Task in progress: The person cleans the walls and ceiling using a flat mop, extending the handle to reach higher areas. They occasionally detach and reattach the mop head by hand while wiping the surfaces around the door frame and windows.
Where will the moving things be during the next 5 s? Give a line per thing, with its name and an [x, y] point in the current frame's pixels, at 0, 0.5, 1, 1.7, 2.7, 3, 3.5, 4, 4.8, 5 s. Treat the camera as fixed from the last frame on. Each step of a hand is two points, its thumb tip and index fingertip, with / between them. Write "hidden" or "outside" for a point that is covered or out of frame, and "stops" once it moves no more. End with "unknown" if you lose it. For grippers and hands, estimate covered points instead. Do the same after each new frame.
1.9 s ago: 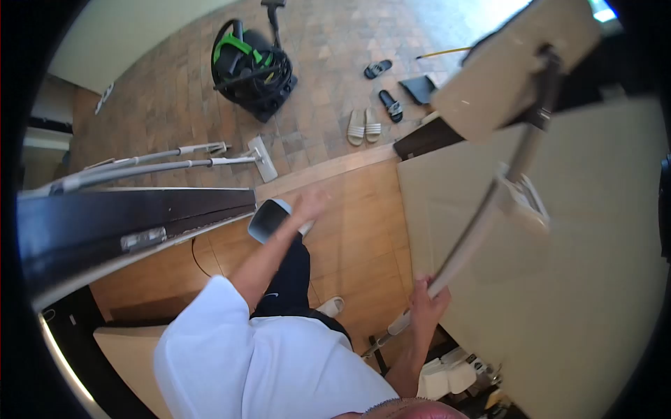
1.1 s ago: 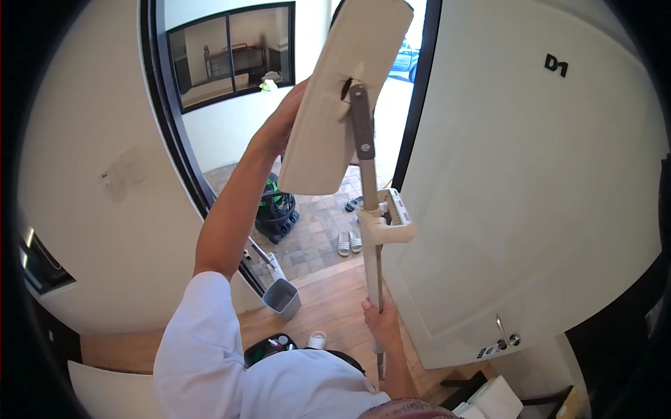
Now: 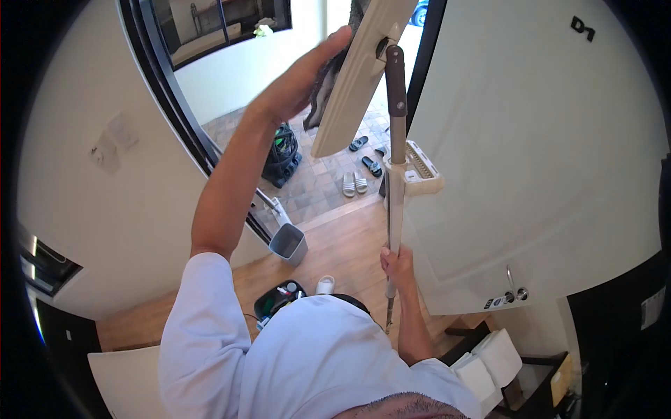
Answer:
beige flat mop with telescopic handle: [395, 215] [389, 216] [379, 221] [371, 221] [426, 99] [414, 62] [264, 62] outside outside outside
left hand: [343, 31]/[367, 45] [293, 80]/[311, 70] [270, 107]/[296, 94] [307, 135]/[296, 115] outside unknown
right hand: [382, 243]/[383, 252] [380, 245]/[381, 259] [374, 252]/[374, 259] [367, 247]/[370, 261] [397, 256]/[440, 231] [399, 259]/[432, 247] [336, 256]/[340, 250] [324, 219]/[321, 230] [356, 265]/[365, 237] [353, 282]/[331, 276]

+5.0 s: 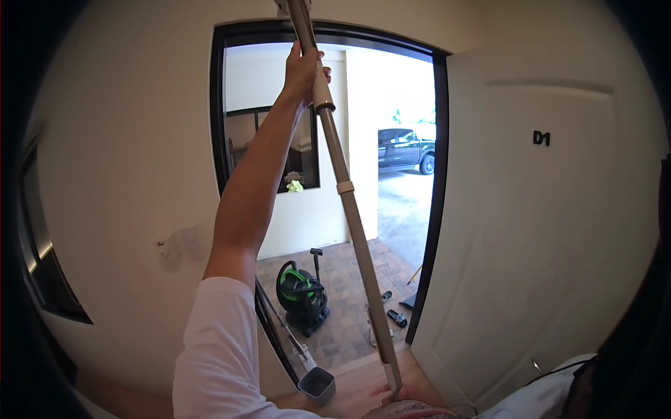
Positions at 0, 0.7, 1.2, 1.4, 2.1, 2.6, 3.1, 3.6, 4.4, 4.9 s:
beige flat mop with telescopic handle: [332, 136] [392, 143] [420, 136] [433, 130] [465, 176] [468, 131] [483, 44] [479, 28] [474, 126] [454, 136]
left hand: [322, 51]/[316, 42] [398, 95]/[383, 79] [426, 100]/[410, 86] [431, 96]/[418, 83] [483, 168]/[467, 156] [486, 173]/[489, 157] [494, 110]/[491, 88] [477, 77]/[487, 57] [458, 197]/[473, 194] [443, 214]/[441, 207]
right hand: [401, 380]/[381, 383] [423, 351]/[425, 357] [450, 326]/[451, 336] [465, 309]/[466, 321] [486, 337]/[489, 327] [487, 305]/[494, 290] [508, 168]/[512, 150] [510, 130]/[510, 118] [459, 272]/[471, 256] [406, 293]/[429, 274]

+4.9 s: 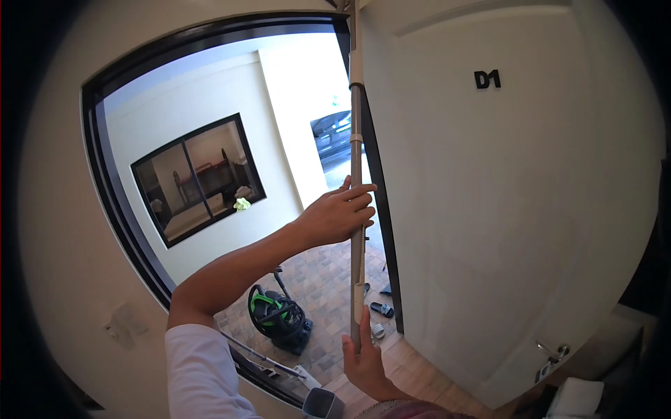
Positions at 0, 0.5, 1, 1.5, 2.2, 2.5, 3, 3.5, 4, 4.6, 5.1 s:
beige flat mop with telescopic handle: [356, 110] [342, 132] [312, 76] [334, 8] [327, 3] [318, 31] [294, 38] [286, 33] outside [352, 4] [333, 29]
left hand: [369, 221]/[364, 213] [354, 261]/[348, 248] [313, 154]/[323, 150] [346, 61]/[350, 45] outside [328, 24]/[326, 18] [301, 90]/[295, 82] [299, 101]/[295, 86] [326, 28]/[338, 22] outside [356, 83]/[342, 72]
right hand: [346, 336]/[371, 304] [323, 376]/[349, 343] [285, 306]/[317, 253] [314, 172]/[346, 118] [305, 40]/[326, 19] [279, 119]/[321, 80] [209, 229]/[271, 175] [207, 265]/[266, 191] [298, 149]/[335, 90] [360, 55]/[365, 16] [351, 284]/[365, 221]

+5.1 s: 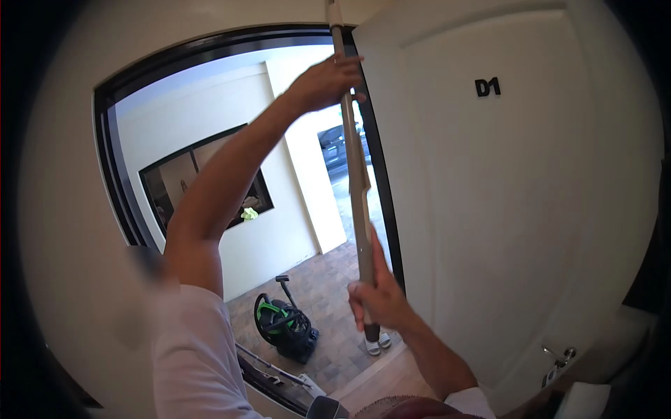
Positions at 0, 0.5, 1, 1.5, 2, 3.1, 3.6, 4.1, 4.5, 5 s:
beige flat mop with telescopic handle: [338, 42] [380, 139] [396, 138] [402, 133] [404, 55] outside [346, 144] [317, 177] [272, 32] outside
left hand: [361, 94]/[347, 83] [395, 203]/[390, 188] [403, 193]/[396, 185] [411, 188]/[412, 188] [449, 145]/[436, 125] [360, 41]/[368, 37] [401, 265]/[411, 257] [393, 312]/[401, 301] [332, 186]/[347, 160] [248, 49]/[261, 15]
right hand: [355, 285]/[370, 225] [397, 370]/[408, 331] [437, 361]/[454, 333] [477, 374]/[478, 351] [510, 316]/[492, 299] [444, 146]/[427, 140] [444, 370]/[441, 351] [444, 401]/[438, 381] [419, 340]/[403, 312] [286, 109]/[287, 108]

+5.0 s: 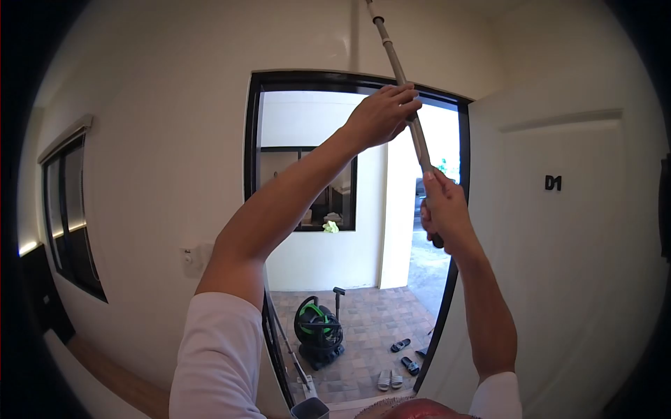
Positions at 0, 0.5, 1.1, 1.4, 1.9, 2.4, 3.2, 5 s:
beige flat mop with telescopic handle: [386, 40] [356, 54] [363, 199] [395, 207] [442, 151] [418, 140] [441, 126] hidden
left hand: [405, 119]/[418, 102] [371, 106]/[382, 87] [382, 278]/[376, 274] [420, 290]/[423, 276] [466, 195]/[474, 190] [454, 185]/[461, 178] [469, 159]/[462, 153] unknown
right hand: [425, 171]/[421, 167] [384, 214]/[387, 208] [373, 402]/[381, 386] [441, 413]/[455, 396] [537, 412]/[557, 395] [524, 397]/[536, 378] [546, 411]/[570, 388] unknown

